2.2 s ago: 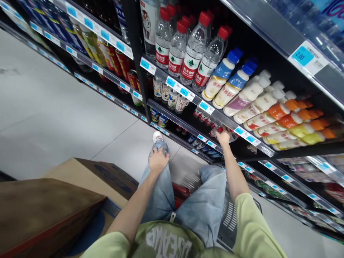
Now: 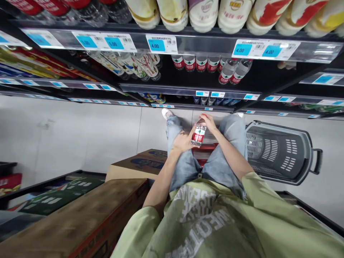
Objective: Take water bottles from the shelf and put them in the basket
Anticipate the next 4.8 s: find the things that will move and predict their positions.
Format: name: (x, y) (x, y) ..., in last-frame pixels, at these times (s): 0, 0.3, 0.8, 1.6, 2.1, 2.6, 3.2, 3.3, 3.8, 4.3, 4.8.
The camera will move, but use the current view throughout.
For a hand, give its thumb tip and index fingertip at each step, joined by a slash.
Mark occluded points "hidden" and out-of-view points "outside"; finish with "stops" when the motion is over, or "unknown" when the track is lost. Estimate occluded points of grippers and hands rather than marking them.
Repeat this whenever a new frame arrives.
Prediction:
right hand: (197, 113)/(200, 118) (198, 113)/(200, 117) (200, 117)/(197, 116) (197, 117)/(197, 116) (196, 118)/(196, 118) (198, 116)/(194, 116) stops

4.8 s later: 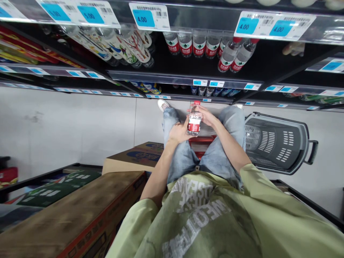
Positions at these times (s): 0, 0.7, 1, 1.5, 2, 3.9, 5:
small red-capped water bottle: (195, 120) (195, 120) (195, 120) (194, 120) (196, 121) (247, 142) hidden
left hand: (195, 135)/(187, 116) (195, 135)/(187, 117) (196, 133)/(188, 117) (196, 132)/(188, 117) (194, 132)/(190, 117) (182, 122)/(180, 120) (180, 121)/(179, 120)
right hand: (193, 106)/(190, 106) (194, 105)/(190, 106) (197, 105)/(189, 106) (194, 104)/(190, 109) (191, 109)/(195, 109) (255, 137)/(256, 138) unknown

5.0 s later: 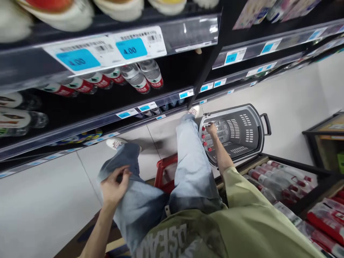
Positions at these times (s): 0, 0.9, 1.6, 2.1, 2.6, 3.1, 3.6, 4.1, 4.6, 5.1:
small red-capped water bottle: (135, 78) (135, 78) (135, 78) (135, 78) (131, 83) (138, 164) (180, 174) (193, 159) (194, 149) (194, 152)
left hand: (126, 169)/(127, 167) (131, 176)/(136, 173) (127, 174)/(133, 171) (136, 104)/(126, 83) (139, 89)/(138, 76) (125, 147)/(119, 156) (183, 186)/(168, 178) (202, 150)/(192, 149) (184, 140)/(180, 122) (189, 147)/(185, 131)

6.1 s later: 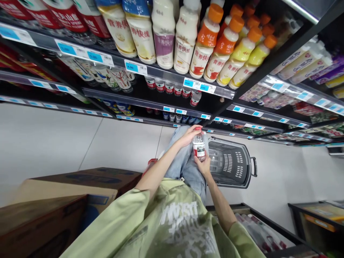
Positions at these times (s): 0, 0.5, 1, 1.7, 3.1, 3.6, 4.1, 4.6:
small red-capped water bottle: (199, 145) (198, 145) (198, 145) (199, 144) (197, 144) (195, 151) (194, 150) (206, 163)
left hand: (201, 131)/(202, 128) (199, 131)/(200, 127) (198, 131)/(199, 127) (200, 130)/(199, 127) (201, 132)/(200, 127) (204, 143)/(201, 137) (203, 143)/(200, 140) unknown
right hand: (193, 156)/(198, 152) (193, 155)/(198, 152) (193, 155)/(201, 148) (196, 155)/(197, 152) (197, 153)/(196, 149) (192, 156)/(194, 156) (190, 145)/(195, 143) (211, 163)/(213, 163)

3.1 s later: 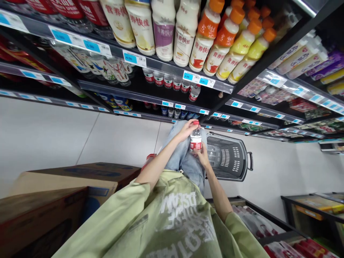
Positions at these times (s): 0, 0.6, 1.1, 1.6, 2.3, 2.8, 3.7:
small red-capped water bottle: (196, 138) (193, 145) (193, 144) (204, 156) (221, 166) (206, 165) hidden
left hand: (199, 126)/(198, 121) (202, 137)/(199, 132) (202, 137)/(198, 134) unknown
right hand: (195, 147)/(195, 143) (190, 150)/(192, 150) (188, 139)/(194, 138) (209, 156)/(211, 156) (221, 162)/(223, 165) (207, 167)/(210, 166) (218, 139)/(218, 136)

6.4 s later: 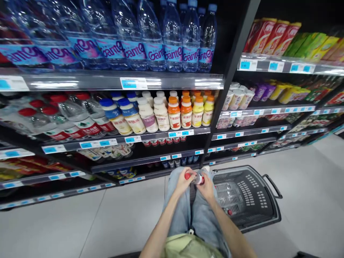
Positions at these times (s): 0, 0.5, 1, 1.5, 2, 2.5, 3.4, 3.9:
left hand: (196, 175)/(191, 173) (191, 166)/(191, 161) (193, 163)/(192, 161) (193, 165)/(191, 161) (193, 164)/(191, 161) (193, 164)/(191, 161) (193, 164)/(190, 160) (195, 160)/(193, 159)

